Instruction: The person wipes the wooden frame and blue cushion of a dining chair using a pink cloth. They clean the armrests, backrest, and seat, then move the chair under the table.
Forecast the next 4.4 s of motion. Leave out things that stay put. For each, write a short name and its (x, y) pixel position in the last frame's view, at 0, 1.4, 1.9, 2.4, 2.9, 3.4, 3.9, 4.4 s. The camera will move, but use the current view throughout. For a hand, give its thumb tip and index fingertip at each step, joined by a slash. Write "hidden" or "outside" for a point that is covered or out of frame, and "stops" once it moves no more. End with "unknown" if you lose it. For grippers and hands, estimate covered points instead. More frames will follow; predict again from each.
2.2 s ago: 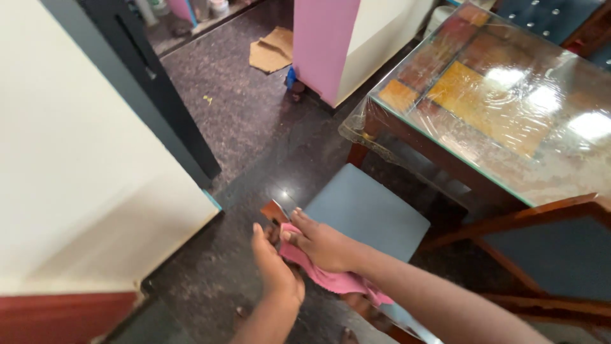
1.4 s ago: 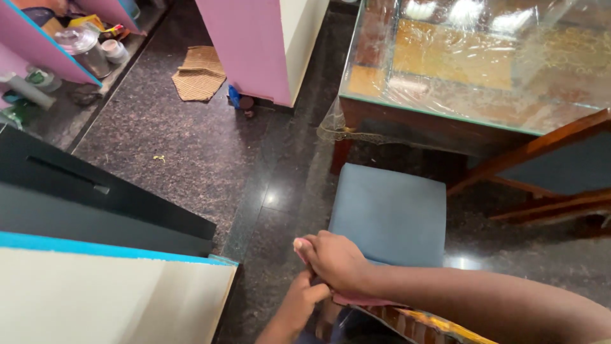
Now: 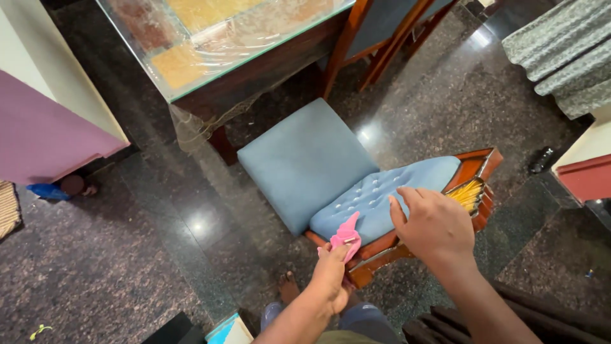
pink cloth: (346, 238) (319, 205) (312, 196) (338, 202) (344, 203) (321, 204) (353, 209) (335, 206)
wooden dining chair with blue cushions: (368, 196) (358, 150) (351, 147) (369, 147) (375, 146) (371, 141) (377, 151) (385, 146)
left hand: (349, 242)/(346, 236) (321, 203)/(326, 205) (313, 204)/(310, 208) (343, 217)/(342, 216) (348, 214)/(350, 210) (319, 201)/(327, 214) (355, 214)/(354, 222) (330, 208)/(341, 206)
right hand: (392, 199)/(401, 194) (396, 181)/(410, 195) (393, 172)/(408, 185) (389, 164)/(403, 179) (394, 168)/(408, 185) (392, 172)/(407, 186) (386, 171)/(398, 184) (392, 168)/(406, 184)

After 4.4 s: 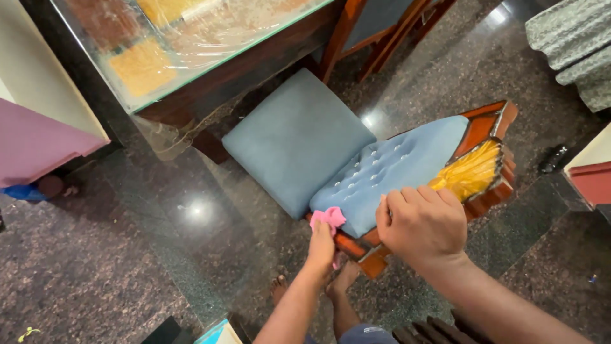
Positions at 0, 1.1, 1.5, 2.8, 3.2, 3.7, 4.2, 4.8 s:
pink cloth: (328, 221) (326, 204) (381, 233) (413, 228) (460, 207) (493, 193) (499, 136) (508, 110)
wooden dining chair with blue cushions: (374, 170) (378, 175) (412, 182) (416, 149) (409, 157) (403, 159) (425, 170) (423, 166)
left hand: (323, 223)/(335, 221) (338, 206)/(351, 214) (408, 275)/(396, 237) (409, 244)/(404, 210) (470, 227)/(465, 178) (521, 167)/(495, 137) (521, 108)/(520, 74) (483, 104)/(466, 94)
right hand: (383, 197)/(399, 216) (382, 189)/(396, 206) (438, 188)/(431, 186) (519, 100)/(489, 94) (514, 116)/(493, 102) (551, 110)/(532, 91) (552, 99)/(537, 85) (513, 73)/(497, 68)

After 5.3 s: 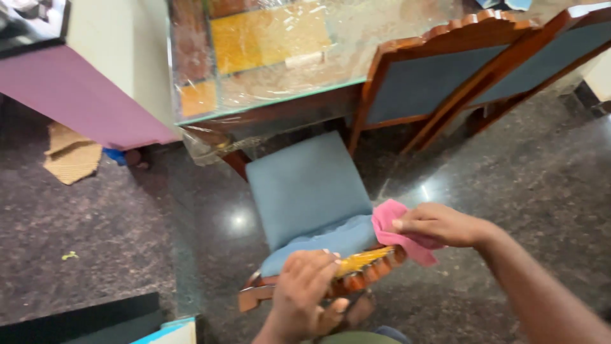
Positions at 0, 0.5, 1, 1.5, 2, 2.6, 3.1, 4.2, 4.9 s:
pink cloth: (399, 229) (292, 256) (444, 265) (390, 217) (383, 214) (457, 219) (463, 232) (373, 38) outside
wooden dining chair with blue cushions: (320, 234) (305, 244) (339, 237) (362, 216) (347, 212) (395, 211) (375, 234) (316, 121) (302, 74)
left hand: (351, 292)/(336, 254) (325, 324)/(311, 276) (405, 290)/(384, 273) (431, 219)/(420, 226) (427, 222)/(409, 227) (466, 206)/(459, 201) (328, 288)/(305, 267) (229, 41)/(239, 57) (221, 19)/(222, 35)
right hand: (392, 227)/(407, 245) (297, 287)/(291, 286) (428, 220)/(420, 238) (387, 211)/(386, 221) (377, 207)/(379, 219) (470, 224)/(462, 231) (448, 285)/(432, 247) (356, 48)/(359, 1) outside

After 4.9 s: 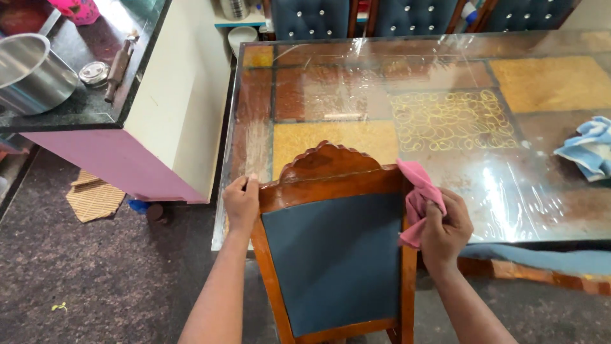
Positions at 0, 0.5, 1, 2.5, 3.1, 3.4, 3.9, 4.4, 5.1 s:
pink cloth: (420, 201) (396, 178) (325, 174) (367, 168) (326, 180) (397, 170) (411, 202) (404, 169) (305, 223)
wooden dining chair with blue cushions: (334, 253) (343, 238) (339, 234) (339, 235) (339, 240) (336, 239) (336, 238) (335, 234) (339, 228)
left hand: (253, 175)/(251, 188) (273, 159)/(279, 170) (256, 155)/(272, 167) (260, 158)/(276, 167) (258, 162)/(274, 169) (259, 162)/(275, 170) (261, 160)/(276, 169) (262, 160)/(278, 170) (233, 199)/(273, 195)
right hand: (432, 200)/(430, 191) (385, 156)/(391, 137) (272, 172)/(288, 140) (340, 166)/(353, 141) (308, 197)/(286, 181) (387, 178)/(381, 149) (408, 224)/(417, 197) (382, 162)/(379, 143) (286, 250)/(267, 235)

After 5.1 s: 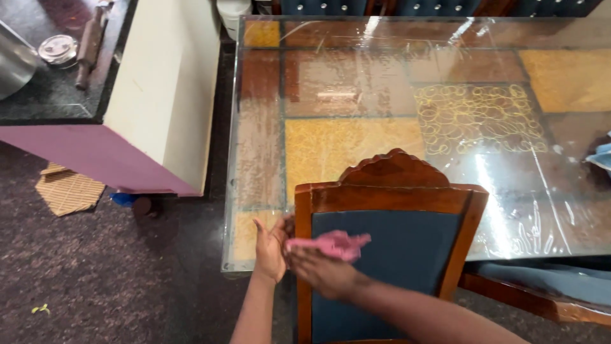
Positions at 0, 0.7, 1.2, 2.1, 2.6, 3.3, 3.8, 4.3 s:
pink cloth: (332, 246) (314, 227) (313, 196) (328, 185) (321, 246) (324, 279) (295, 202) (373, 178)
left hand: (253, 222)/(297, 215) (237, 225)/(270, 220) (250, 224)/(276, 220) (253, 216)/(279, 216) (270, 227)/(286, 227) (250, 234)/(271, 233) (284, 217)/(290, 214) (343, 225)/(319, 200)
right hand: (313, 276)/(290, 259) (296, 262)/(285, 249) (293, 234)/(294, 228) (286, 220)/(289, 209) (295, 280)/(294, 272) (310, 315)/(293, 305) (307, 218)/(294, 194) (366, 192)/(371, 158)

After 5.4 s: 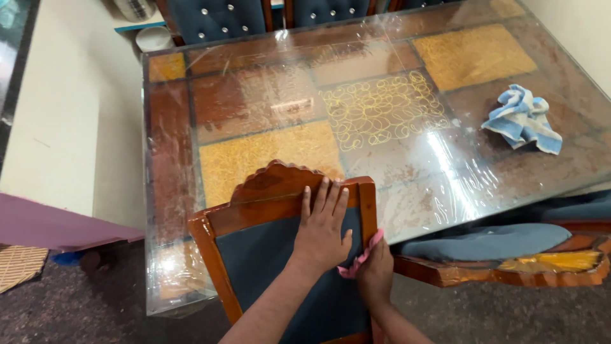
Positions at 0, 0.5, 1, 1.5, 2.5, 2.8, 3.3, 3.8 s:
pink cloth: (363, 256) (371, 175) (373, 279) (372, 190) (372, 276) (364, 221) (362, 214) (355, 211)
wooden dining chair with blue cushions: (286, 268) (293, 261) (299, 257) (301, 259) (303, 270) (302, 278) (293, 270) (293, 265)
left hand: (350, 232)/(343, 187) (346, 220)/(349, 188) (356, 207)/(353, 184) (369, 191)/(359, 187) (373, 194)/(364, 187) (327, 192)/(320, 168) (242, 205)/(226, 206) (242, 207)/(228, 213)
right hand: (376, 240)/(371, 241) (363, 182)/(369, 169) (369, 276)/(371, 266) (368, 203)/(380, 186) (370, 286)/(383, 265) (363, 231)/(378, 209) (331, 207)/(331, 184) (322, 207)/(324, 183)

